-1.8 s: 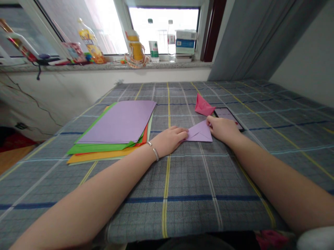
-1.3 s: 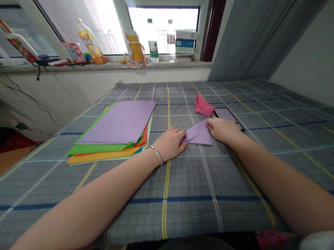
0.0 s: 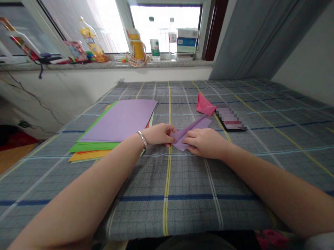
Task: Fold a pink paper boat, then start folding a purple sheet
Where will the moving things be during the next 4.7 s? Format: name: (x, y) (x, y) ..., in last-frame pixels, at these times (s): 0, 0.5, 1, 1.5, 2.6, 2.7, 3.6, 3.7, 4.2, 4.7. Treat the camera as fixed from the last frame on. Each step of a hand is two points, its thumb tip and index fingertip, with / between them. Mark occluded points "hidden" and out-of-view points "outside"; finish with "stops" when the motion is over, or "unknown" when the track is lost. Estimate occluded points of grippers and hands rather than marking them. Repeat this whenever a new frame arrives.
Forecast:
folded purple paper: (189, 132) (191, 129) (192, 128) (192, 127) (188, 127) (188, 126) (190, 126) (189, 126) (189, 126) (192, 123)
left hand: (176, 142)/(177, 140) (173, 145)/(173, 145) (178, 143)/(174, 142) (178, 144)/(176, 142) (179, 145)/(175, 144) (181, 144)/(176, 143) (178, 147)/(182, 151) (178, 148)/(181, 152) (178, 149)/(180, 151) (182, 143)/(186, 143)
right hand: (189, 148)/(186, 145) (182, 142)/(187, 143) (184, 142)/(187, 143) (186, 145)/(181, 148) (190, 145)/(187, 144) (190, 144)/(188, 144) (191, 142)/(188, 145) stops

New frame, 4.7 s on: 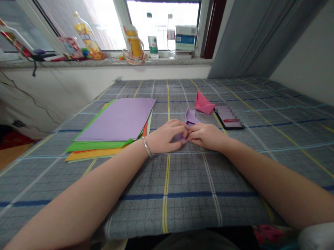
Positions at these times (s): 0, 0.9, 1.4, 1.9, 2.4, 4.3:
left hand: (181, 141)/(185, 141) (184, 132)/(187, 124) (184, 134)/(188, 126) (183, 134)/(187, 126) (187, 143)/(189, 129) (178, 121)/(175, 107)
right hand: (191, 140)/(187, 142) (191, 134)/(188, 127) (191, 133)/(190, 128) (188, 135)/(189, 125) (197, 125)/(197, 122) (193, 125)/(189, 124)

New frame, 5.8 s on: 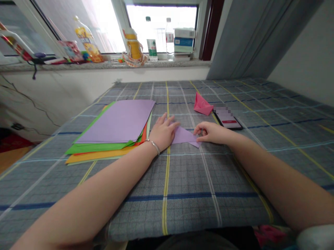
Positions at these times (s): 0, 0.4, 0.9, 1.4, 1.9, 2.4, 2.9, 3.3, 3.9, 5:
folded purple paper: (182, 135) (176, 127) (176, 127) (174, 127) (174, 126) (173, 127) (174, 127) (172, 126) (174, 126) (179, 131)
left hand: (174, 131)/(181, 125) (186, 142)/(193, 142) (185, 142)/(189, 145) (183, 142)/(186, 146) (182, 143)/(187, 146) (183, 143)/(192, 144) (186, 145)/(195, 143) (188, 144)/(196, 142) (185, 145)/(194, 143) (181, 145)/(186, 144)
right hand: (197, 141)/(195, 136) (205, 141)/(202, 142) (201, 144)/(197, 142) (192, 143)/(193, 141) (192, 141)/(198, 139) (195, 140)/(199, 138) (199, 139)/(199, 136) (196, 140)/(195, 134) (200, 141)/(196, 134) (207, 141)/(198, 136)

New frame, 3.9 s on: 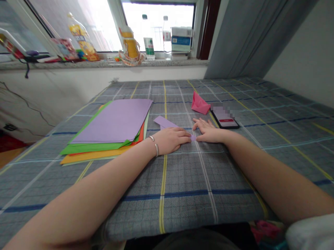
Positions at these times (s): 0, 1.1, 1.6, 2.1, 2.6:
folded purple paper: (171, 125) (177, 130) (181, 133) (176, 132) (174, 124)
left hand: (183, 144)/(191, 142) (178, 143)/(184, 143) (181, 136)/(182, 128) (174, 129)/(165, 118) (171, 118)/(160, 104)
right hand: (197, 140)/(194, 133) (204, 140)/(195, 135) (188, 139)/(195, 135) (187, 138)/(194, 137) (193, 133)/(197, 131)

